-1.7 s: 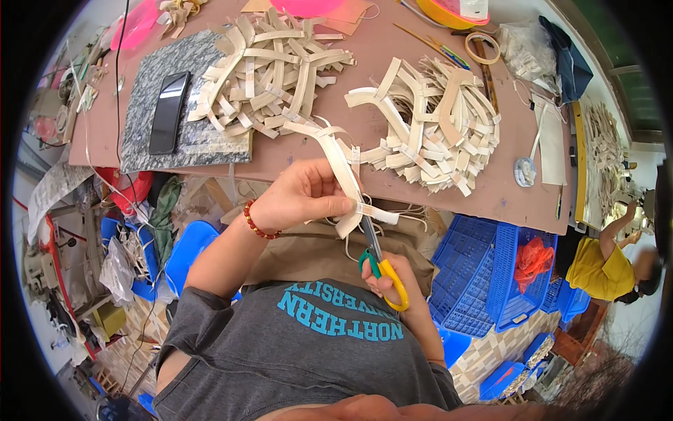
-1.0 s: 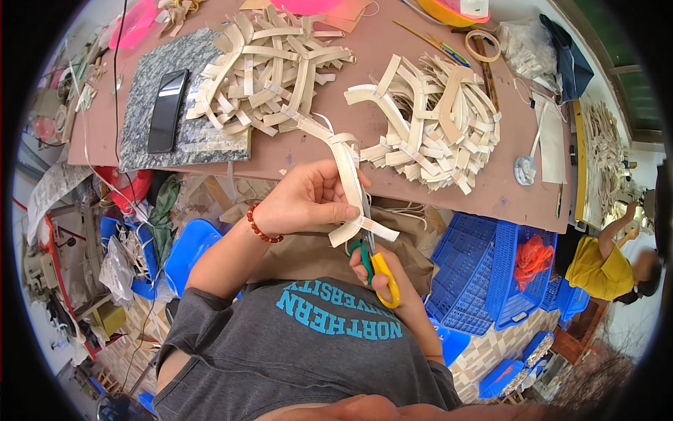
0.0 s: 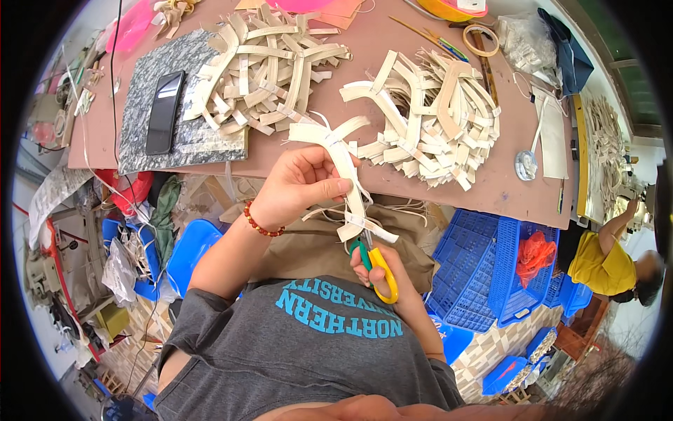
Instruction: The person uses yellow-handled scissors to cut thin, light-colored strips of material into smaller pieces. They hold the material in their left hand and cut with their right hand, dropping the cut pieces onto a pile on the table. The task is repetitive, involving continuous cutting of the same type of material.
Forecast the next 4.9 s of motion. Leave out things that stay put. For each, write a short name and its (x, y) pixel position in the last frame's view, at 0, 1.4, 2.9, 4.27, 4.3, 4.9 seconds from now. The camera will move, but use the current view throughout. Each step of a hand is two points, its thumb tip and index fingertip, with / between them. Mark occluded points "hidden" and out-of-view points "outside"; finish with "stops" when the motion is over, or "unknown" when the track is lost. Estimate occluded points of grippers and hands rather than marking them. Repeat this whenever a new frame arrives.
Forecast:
yellow and green handled scissors: (369, 248) (370, 249) (367, 249) (372, 250) (373, 250) (375, 232)
cream branched sandal strap: (348, 175) (350, 189) (347, 200) (334, 212) (336, 211) (353, 200)
left hand: (345, 184)/(355, 163) (352, 208)/(359, 181) (344, 189)/(350, 171) (333, 205)/(333, 190) (334, 204)/(338, 188) (337, 180)/(333, 179)
right hand: (374, 268)/(356, 266) (371, 269)/(353, 253) (356, 267)/(354, 264) (359, 274)/(380, 257) (359, 274)/(381, 257) (363, 246)/(394, 239)

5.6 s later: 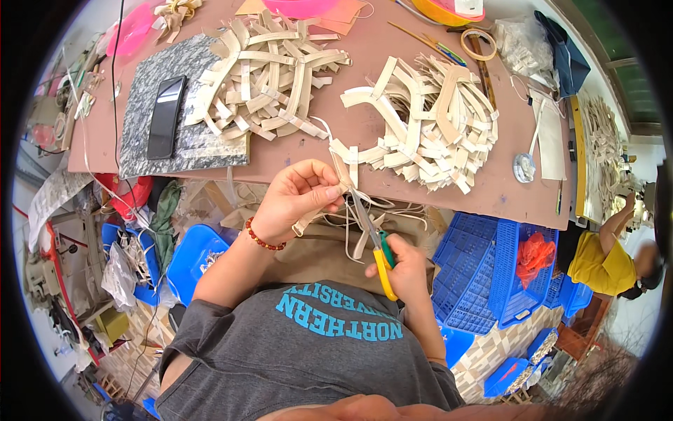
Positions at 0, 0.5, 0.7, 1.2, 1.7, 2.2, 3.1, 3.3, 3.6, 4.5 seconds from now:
yellow and green handled scissors: (376, 243) (370, 254) (368, 252) (369, 251) (373, 251) (380, 257) (375, 253) (376, 255) (374, 255) (378, 247)
cream branched sandal strap: (347, 192) (344, 201) (347, 202) (353, 207) (351, 207) (345, 214) (348, 214) (347, 216) (347, 223) (345, 221)
left hand: (334, 190)/(332, 179) (333, 189)/(338, 170) (337, 187)/(336, 172) (343, 195)/(341, 179) (346, 198)/(346, 174) (344, 208)/(348, 183) (351, 214)/(354, 188) (348, 218)/(355, 192) (345, 230)/(355, 202) (344, 228)/(357, 197)
right hand: (366, 262)/(381, 254) (363, 273)/(360, 273) (359, 274)/(359, 269) (361, 274)/(358, 266) (361, 278)/(366, 267) (377, 267)/(373, 272) (362, 277)/(368, 267) (364, 277)/(369, 270) (359, 280)/(368, 268) (364, 273)/(368, 271)

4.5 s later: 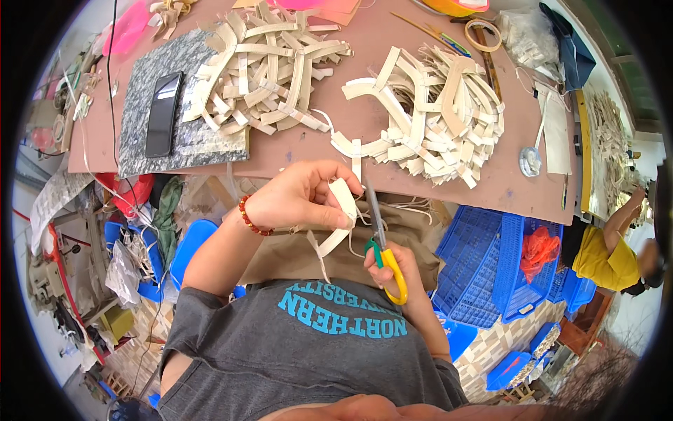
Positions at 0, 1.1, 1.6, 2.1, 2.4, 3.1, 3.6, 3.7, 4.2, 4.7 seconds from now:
yellow and green handled scissors: (382, 243) (390, 229) (380, 248) (377, 249) (378, 249) (378, 248) (382, 237) (381, 237) (395, 229) (372, 257)
cream branched sandal strap: (348, 218) (369, 215) (358, 209) (357, 211) (358, 210) (354, 211) (298, 212) (297, 212) (231, 45) hidden
left hand: (347, 224)/(360, 192) (363, 219)/(370, 207) (351, 198)/(355, 197) (355, 203)/(350, 206) (356, 203)/(349, 206) (350, 203)/(351, 204) (309, 186)/(316, 198) (307, 187)/(313, 198) (253, 49)/(247, 28) (346, 163)/(354, 149)
right hand: (368, 270)/(371, 267) (354, 248)/(369, 241) (397, 276)/(364, 264) (384, 276)/(363, 263) (383, 275)/(365, 265) (370, 273)/(365, 266) (375, 259)/(370, 257) (371, 259)/(369, 259) (383, 250)/(407, 247) (372, 282)/(383, 265)

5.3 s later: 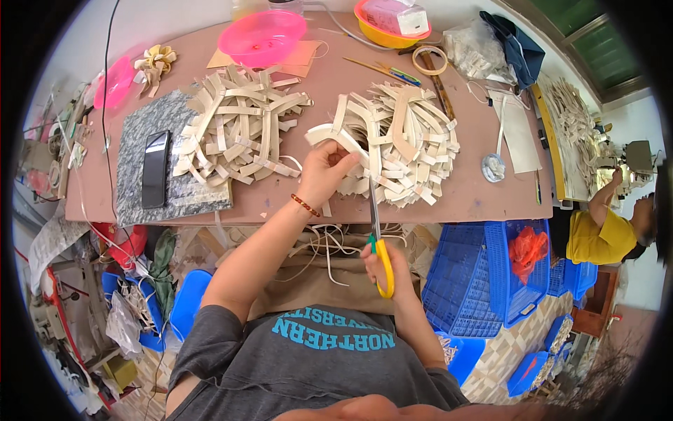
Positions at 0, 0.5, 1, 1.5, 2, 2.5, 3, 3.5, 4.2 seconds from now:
yellow and green handled scissors: (376, 236) (373, 231) (368, 237) (377, 242) (379, 232) (348, 261) (349, 260) (350, 264) (358, 274)
cream branched sandal strap: (374, 139) (327, 152) (328, 157) (322, 149) (306, 200) (280, 193) (281, 197) (285, 195) (294, 196)
cream branched sandal strap: (350, 145) (305, 168) (313, 175) stops
left hand: (355, 156)/(351, 157) (314, 190)/(308, 177) (320, 165)/(317, 160) (336, 161)/(334, 159) (332, 219)/(334, 207) (316, 203)/(316, 188) (319, 208)/(319, 192) (317, 207)/(321, 196) (318, 220)/(324, 208)
right hand: (363, 256)/(365, 256) (359, 247)/(361, 247) (352, 254)/(357, 252) (354, 258)/(363, 251) (346, 252)/(356, 242) (355, 289)/(333, 273) (350, 287)/(334, 274) (363, 292)/(338, 283) (353, 294)/(351, 295)

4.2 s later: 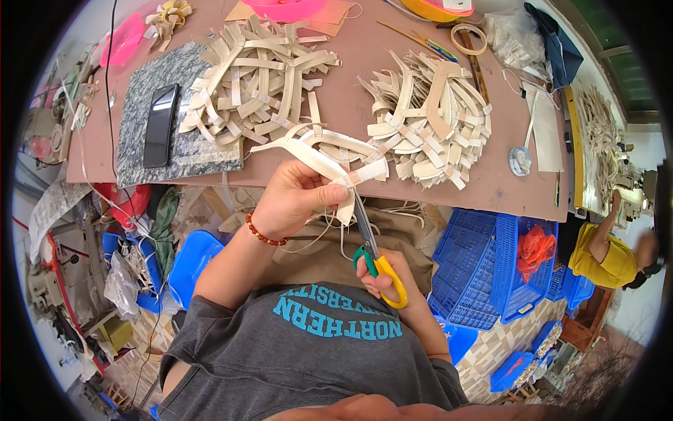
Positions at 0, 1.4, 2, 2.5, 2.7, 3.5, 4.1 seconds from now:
cream branched sandal strap: (317, 162) (343, 169) (350, 177) stops
left hand: (340, 191)/(347, 178) (343, 211)/(351, 200) (352, 211)/(357, 201) (353, 218)/(364, 192) (352, 219)/(364, 193) (354, 203)/(365, 182) (353, 206)/(364, 184)
right hand: (366, 275)/(363, 275) (362, 280)/(370, 275) (382, 279)/(357, 270) (373, 275)/(359, 272) (370, 275)/(361, 274) (367, 273)/(356, 268) (375, 271)/(359, 270)

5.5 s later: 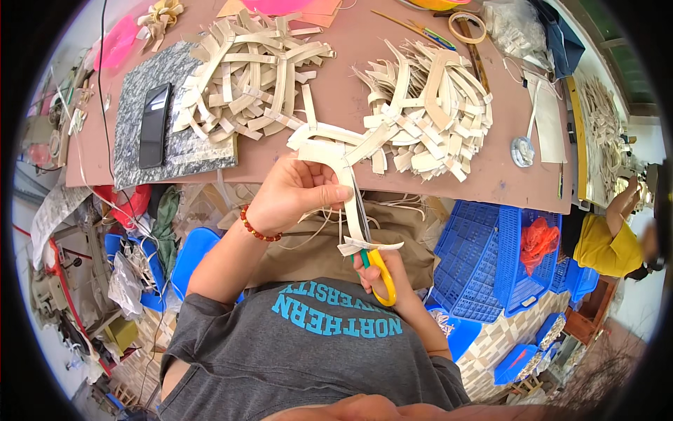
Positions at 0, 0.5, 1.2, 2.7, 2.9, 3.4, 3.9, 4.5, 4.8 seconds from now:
cream branched sandal strap: (347, 189) (348, 197) (336, 207) (351, 195) (350, 196) (341, 182) (324, 186) (343, 199) (346, 209)
left hand: (346, 187)/(351, 168) (342, 182)/(344, 166) (326, 199)/(319, 206) (337, 177)/(330, 158) (336, 176)/(333, 158) (321, 156)/(320, 140) (314, 163)/(315, 122) (337, 180)/(334, 157) (344, 193)/(337, 166)
right hand: (364, 268)/(356, 265) (364, 268)/(356, 268) (351, 278)/(376, 264) (362, 259)/(363, 257) (372, 266)/(359, 264) (391, 273)/(356, 268) (390, 268)/(361, 263) (377, 268)/(351, 262) (382, 272)/(349, 257)

